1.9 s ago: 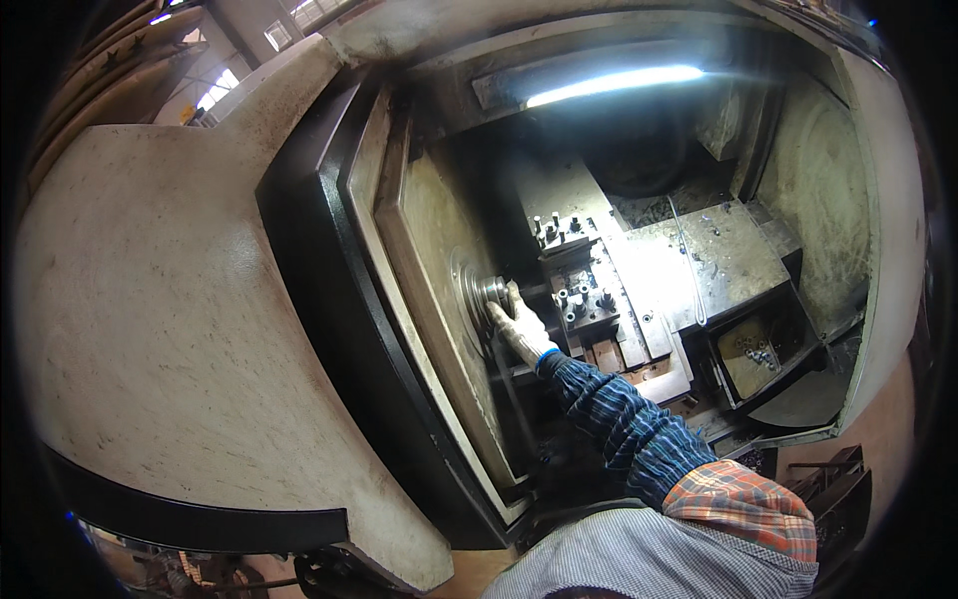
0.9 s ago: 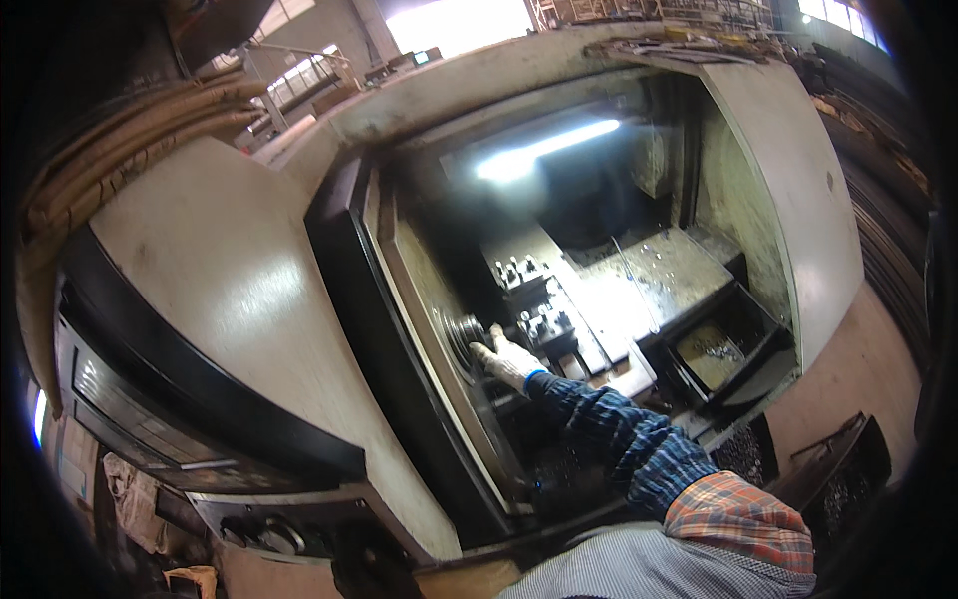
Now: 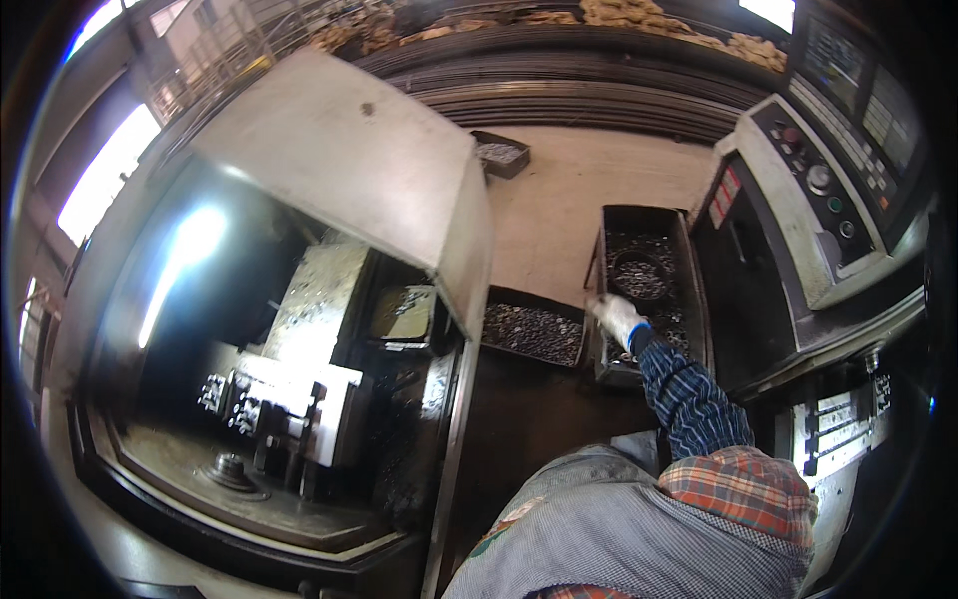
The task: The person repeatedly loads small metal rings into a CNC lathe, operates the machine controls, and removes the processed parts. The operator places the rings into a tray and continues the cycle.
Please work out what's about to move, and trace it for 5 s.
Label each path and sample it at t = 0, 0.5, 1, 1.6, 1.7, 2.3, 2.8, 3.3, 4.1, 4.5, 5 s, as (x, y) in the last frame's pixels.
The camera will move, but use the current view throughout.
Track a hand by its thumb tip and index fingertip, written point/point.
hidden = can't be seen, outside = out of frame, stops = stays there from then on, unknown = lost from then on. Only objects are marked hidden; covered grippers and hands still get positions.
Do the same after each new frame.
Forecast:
small metal ring: hidden (605, 340) (757, 356) (863, 360) (862, 367) hidden hidden hidden hidden hidden hidden
left hand: (314, 536)/(289, 511) (557, 308)/(603, 302) (776, 278)/(772, 280) (805, 224)/(790, 190) (814, 213)/(801, 175) (830, 227)/(826, 182) (827, 226)/(829, 187) (830, 231)/(823, 182) (825, 228)/(819, 184) (825, 231)/(820, 193) (831, 252)/(843, 234)
right hand: (585, 300)/(594, 301) (644, 312)/(642, 279) (755, 340)/(767, 306) (862, 364)/(861, 352) (867, 371)/(862, 358) (863, 390)/(858, 390) (866, 384)/(861, 381) (862, 385)/(857, 384) (848, 377)/(859, 378) (843, 374)/(857, 386) (847, 396)/(848, 389)

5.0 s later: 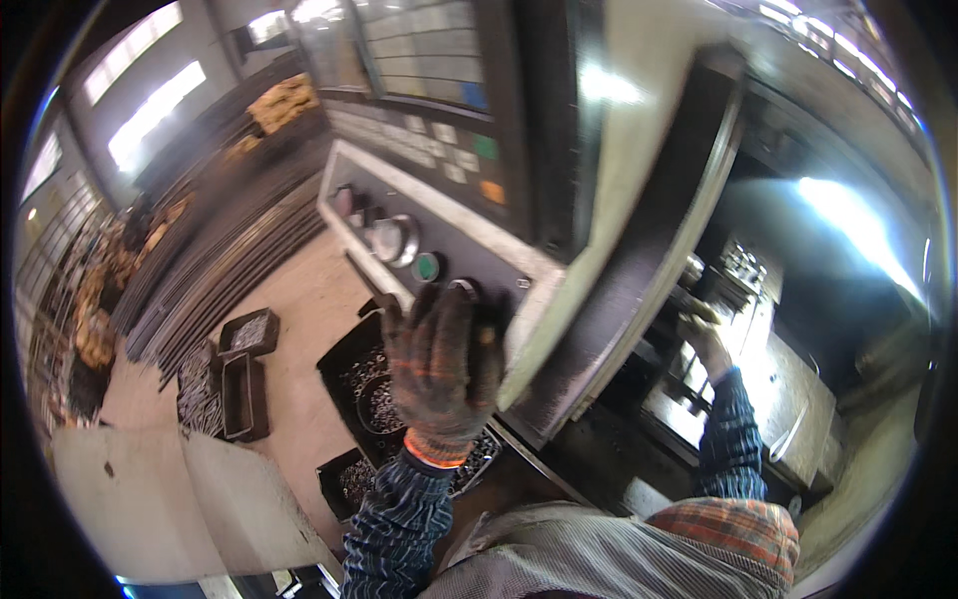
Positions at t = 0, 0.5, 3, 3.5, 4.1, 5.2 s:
left hand: (482, 333)/(473, 304) (403, 445)/(361, 417) unknown
right hand: (696, 313)/(691, 301) (637, 398)/(623, 383) unknown

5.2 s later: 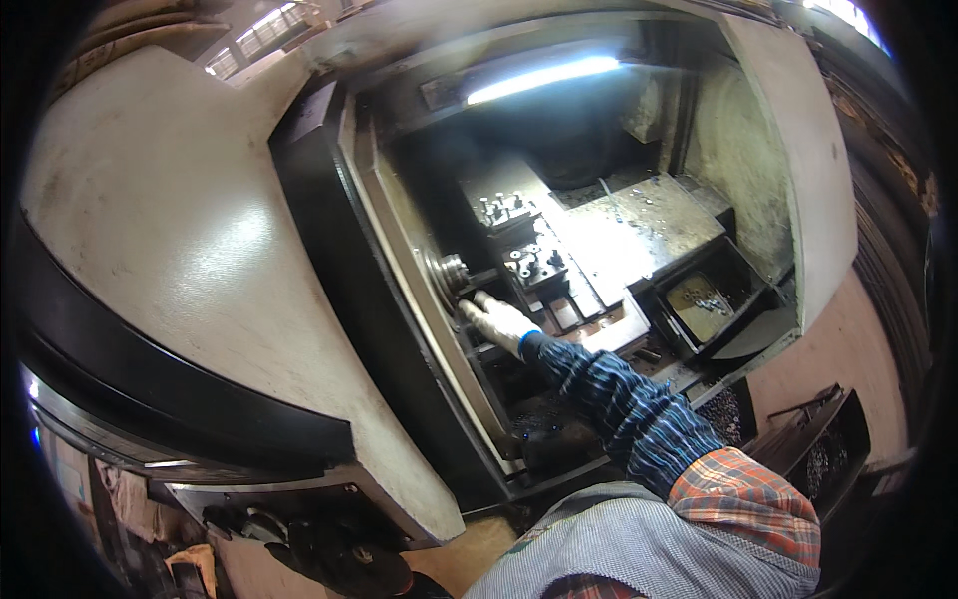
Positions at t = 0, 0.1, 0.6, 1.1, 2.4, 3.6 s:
left hand: (320, 545)/(285, 527) (366, 548)/(322, 530) (485, 500)/(436, 481) (773, 434)/(772, 396) (743, 512)/(748, 511) (757, 509)/(764, 511)
right hand: (466, 306)/(482, 295) (485, 340)/(488, 339) (687, 417)/(682, 395) (851, 432)/(852, 429) (746, 515)/(743, 520) (738, 539)/(737, 540)

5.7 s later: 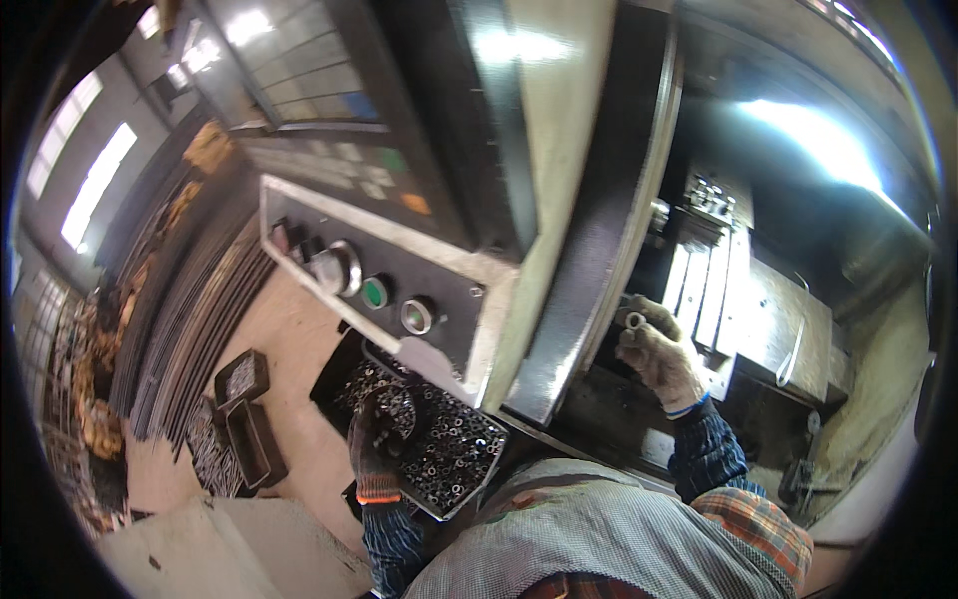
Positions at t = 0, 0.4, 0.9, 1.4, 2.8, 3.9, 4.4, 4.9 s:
small metal ring: (635, 320) (651, 307) (669, 243) hidden hidden hidden hidden hidden
handful of small metal rings: (385, 436) (370, 432) (351, 362) (343, 368) hidden outside hidden hidden
left hand: (360, 414)/(375, 404) (320, 401)/(334, 379) (376, 332)/(363, 294) (365, 339)/(350, 307) (393, 365)/(369, 332) outside unknown
right hand: (646, 323)/(638, 302) (657, 311)/(653, 291) (674, 251)/(670, 249) (676, 212)/(667, 214) (644, 228)/(656, 219) (516, 418)/(484, 390) outside unknown

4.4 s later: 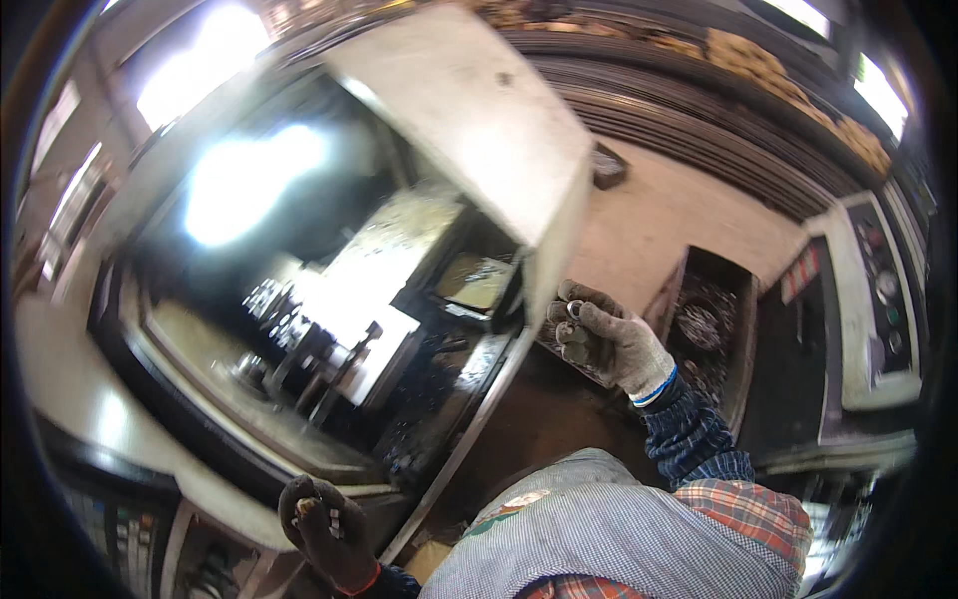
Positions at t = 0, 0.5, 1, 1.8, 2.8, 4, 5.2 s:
small metal ring: (575, 308) (356, 340) hidden hidden hidden hidden hidden
handful of small metal rings: (335, 523) outside hidden hidden hidden hidden hidden
left hand: (301, 502)/(296, 479) outside outside/(230, 598) outside outside outside (250, 575)/(230, 566)
right hand: (595, 307)/(570, 290) (364, 331)/(347, 330) (291, 385)/(292, 385) (257, 354)/(260, 351) (267, 352)/(270, 357) (253, 384)/(266, 357) (330, 408)/(317, 400)

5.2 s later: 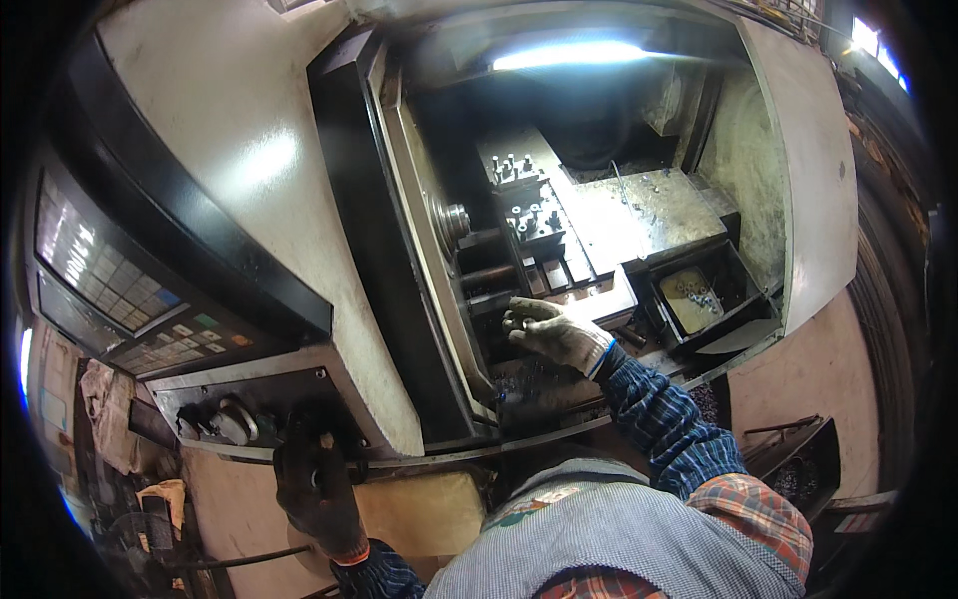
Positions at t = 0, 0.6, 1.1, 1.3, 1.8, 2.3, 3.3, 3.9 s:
handful of small metal rings: hidden (452, 487) (655, 482) (702, 471) (775, 510) (788, 555) hidden hidden
left hand: (320, 441)/(302, 418) (489, 463)/(478, 439) (699, 429)/(701, 418) (732, 441)/(731, 443) (800, 494)/(788, 505) (785, 568)/(780, 571) unknown
right hand: (525, 323)/(511, 303) (651, 375)/(637, 356) (755, 454)/(753, 444) (791, 479)/(791, 477) (787, 519)/(809, 494) (780, 588)/(794, 583) unknown

